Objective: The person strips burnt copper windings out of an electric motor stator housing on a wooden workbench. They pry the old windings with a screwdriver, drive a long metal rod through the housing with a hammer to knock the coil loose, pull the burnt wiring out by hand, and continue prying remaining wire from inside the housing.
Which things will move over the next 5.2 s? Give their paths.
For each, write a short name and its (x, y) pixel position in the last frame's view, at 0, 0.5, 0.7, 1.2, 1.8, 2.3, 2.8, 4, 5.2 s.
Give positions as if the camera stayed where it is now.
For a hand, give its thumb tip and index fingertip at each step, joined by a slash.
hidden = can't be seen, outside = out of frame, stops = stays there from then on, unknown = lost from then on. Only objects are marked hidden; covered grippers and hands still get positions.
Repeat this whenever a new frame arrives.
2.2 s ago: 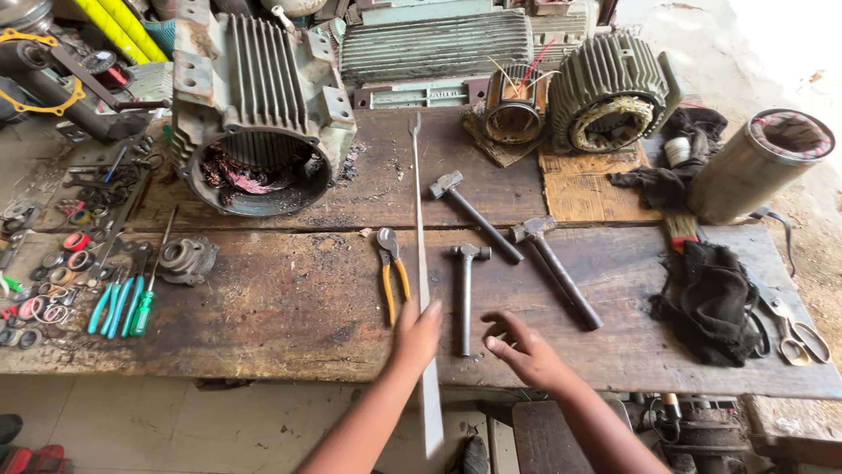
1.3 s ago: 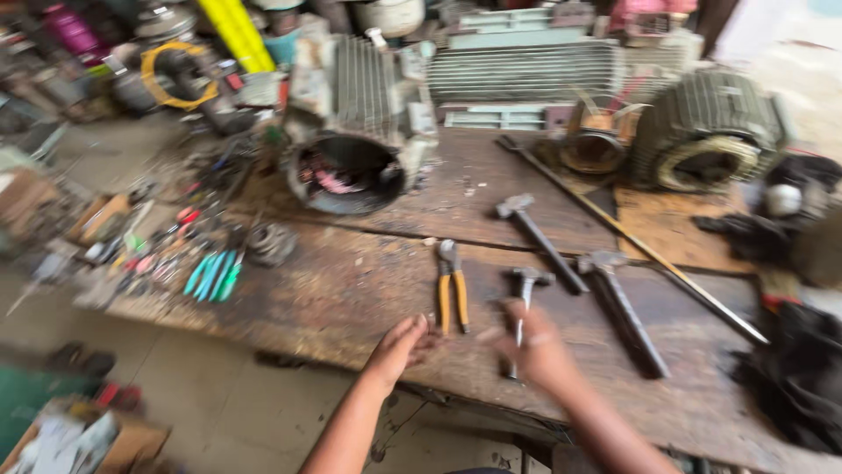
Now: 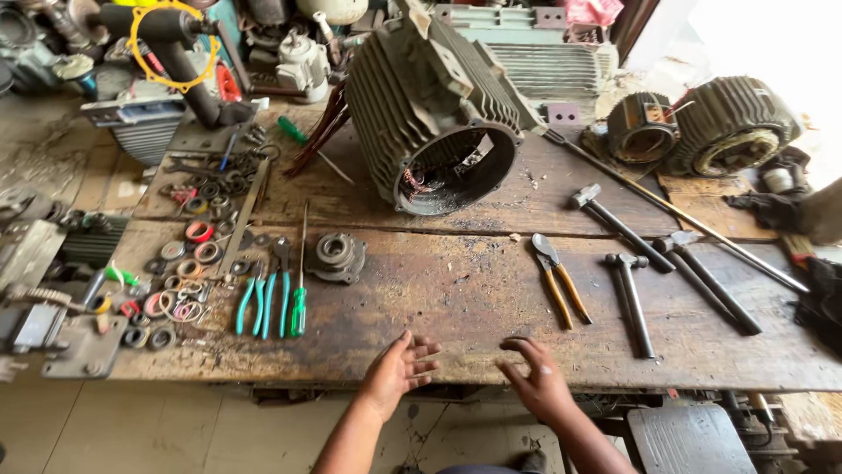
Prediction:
long green-handled screwdriver: (301, 273) (301, 273) (301, 273) (301, 273) (301, 273) (301, 273) (301, 273) (414, 332) (435, 266)
left hand: (406, 334)/(425, 343) (434, 262)/(474, 273) (431, 226)/(485, 227) (451, 205)/(421, 178) (399, 178)/(378, 155) (402, 176)/(381, 151) (393, 186)/(368, 159) (409, 405)/(409, 381) (409, 191)/(384, 143)
right hand: (489, 358)/(494, 342) (453, 318)/(464, 266) (457, 289)/(456, 233) (482, 228)/(488, 196) (465, 262)/(472, 244) (526, 302)/(539, 284) (598, 318)/(615, 301) (403, 372)/(404, 359) (429, 288)/(425, 289)

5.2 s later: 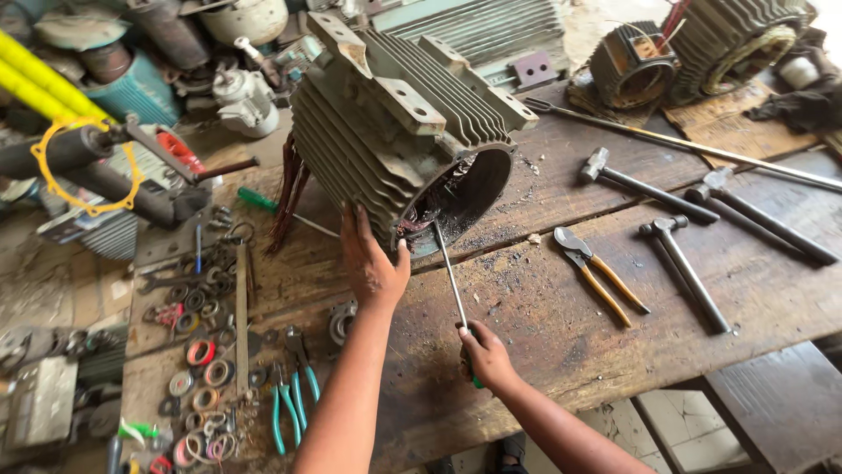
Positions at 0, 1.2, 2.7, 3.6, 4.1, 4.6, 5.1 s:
long green-handled screwdriver: (457, 300) (440, 303) (434, 307) (439, 315) (437, 327) (441, 324) (442, 321)
right hand: (458, 326)/(453, 325) (439, 353)/(451, 341) (437, 361)/(453, 339) (441, 366)/(451, 349) (426, 375)/(437, 361) (439, 376)/(449, 364) (441, 371)/(452, 362)

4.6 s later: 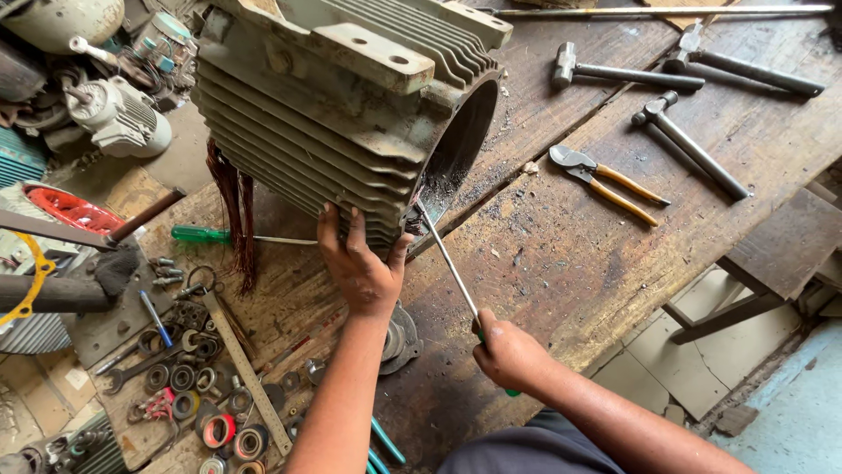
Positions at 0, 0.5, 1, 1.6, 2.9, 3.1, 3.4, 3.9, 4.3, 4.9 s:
long green-handled screwdriver: (467, 296) (467, 292) (473, 291) (473, 291) (475, 260) (479, 262) (482, 267) (496, 224) (511, 191) (509, 164)
left hand: (412, 237)/(353, 210) (414, 241)/(354, 212) (413, 240)/(354, 212) (413, 241)/(355, 214) (411, 236)/(352, 213) (411, 240)/(353, 217) (412, 246)/(354, 222) (405, 230)/(346, 211) (392, 205)/(317, 216) (371, 206)/(311, 214)
right hand: (481, 346)/(485, 330) (480, 340)/(486, 326) (483, 340)/(490, 325) (493, 336)/(497, 320) (501, 305)/(503, 297) (497, 313)/(502, 300) (496, 306)/(503, 289) (516, 256)/(523, 239) (546, 213)/(541, 195) (554, 174)/(545, 157)

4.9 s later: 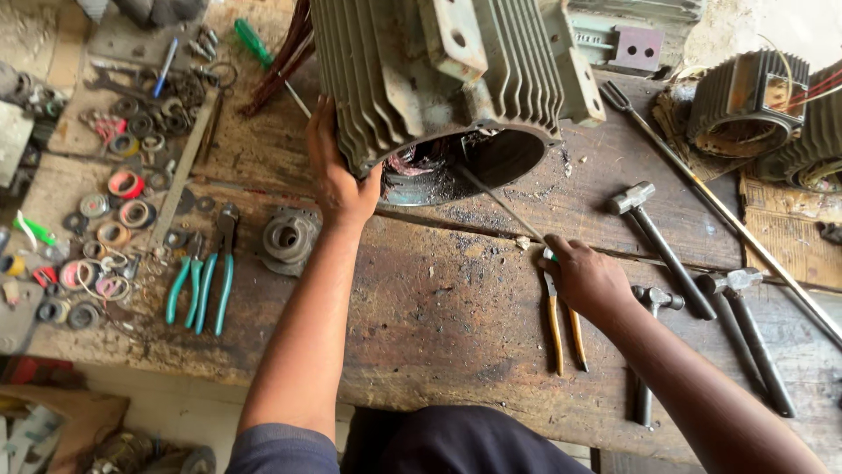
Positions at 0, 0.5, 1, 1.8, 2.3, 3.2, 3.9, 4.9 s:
long green-handled screwdriver: (522, 224) (527, 224) (536, 237) (513, 225) (509, 231) (518, 223) (513, 235) (538, 231)
right hand: (543, 264)/(553, 247) (541, 259)/(559, 251) (560, 273)/(572, 258) (533, 259)/(556, 257) (528, 259)/(549, 261) (539, 261)/(563, 261) (536, 268)/(556, 264) (570, 266)/(588, 258)

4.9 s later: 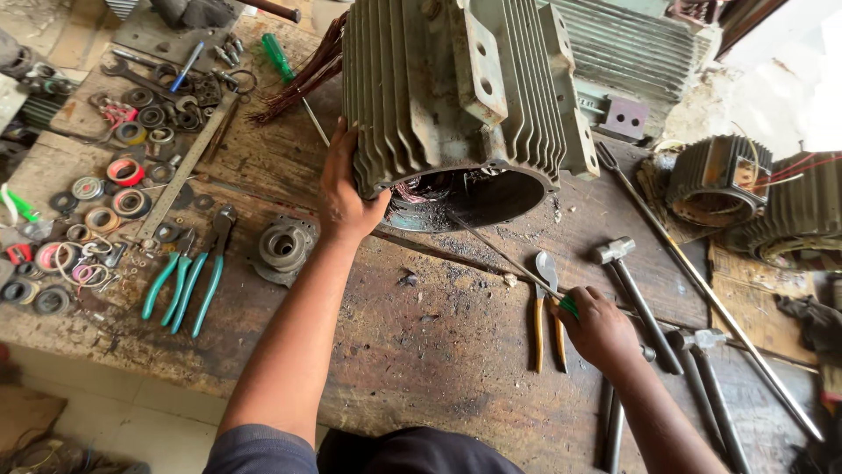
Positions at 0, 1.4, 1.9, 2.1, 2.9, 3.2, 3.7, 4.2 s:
long green-handled screwdriver: (526, 271) (510, 285) (504, 280) (501, 284) (500, 286) (498, 285) (498, 291) (495, 279)
right hand: (553, 308)/(571, 303) (527, 320)/(548, 313) (515, 316)/(535, 321) (510, 318)/(530, 326) (509, 322)/(530, 330) (506, 321)/(526, 331) (503, 323)/(523, 328) (503, 313)/(522, 318)

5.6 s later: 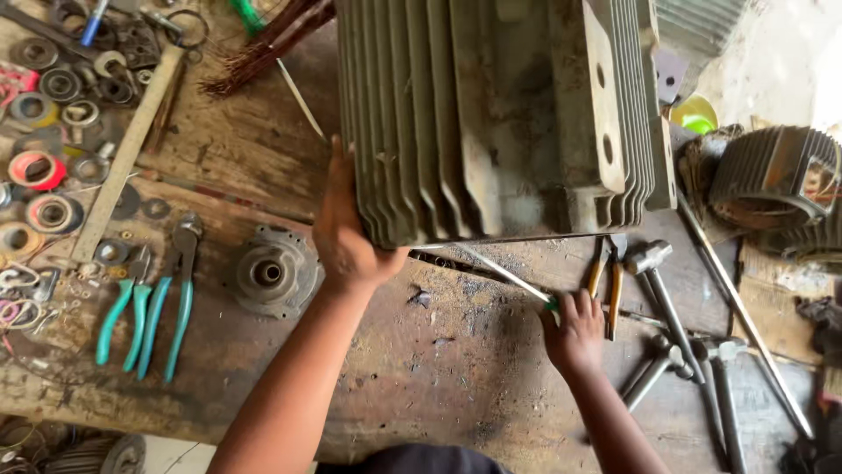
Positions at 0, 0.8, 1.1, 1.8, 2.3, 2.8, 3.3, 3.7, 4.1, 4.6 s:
long green-handled screwdriver: (520, 282) (472, 301) (465, 309) (560, 250) (573, 274) (543, 322) (534, 321) (539, 323) (547, 342) (495, 316)
left hand: (403, 214)/(366, 145) (415, 199)/(347, 134) (396, 257)/(343, 214) (434, 215)/(409, 193) (428, 202)/(419, 187) (427, 196)/(422, 187) (420, 167)/(424, 176) (413, 167)/(423, 183) (421, 171)/(430, 189) (476, 260)/(476, 264)
right hand: (540, 313)/(554, 301) (477, 360)/(483, 360) (474, 376)/(480, 365) (611, 302)/(613, 279) (613, 319)/(620, 289) (563, 374)/(572, 349) (547, 376)/(557, 349) (557, 388)/(568, 357) (569, 403)/(572, 372) (515, 380)/(523, 349)

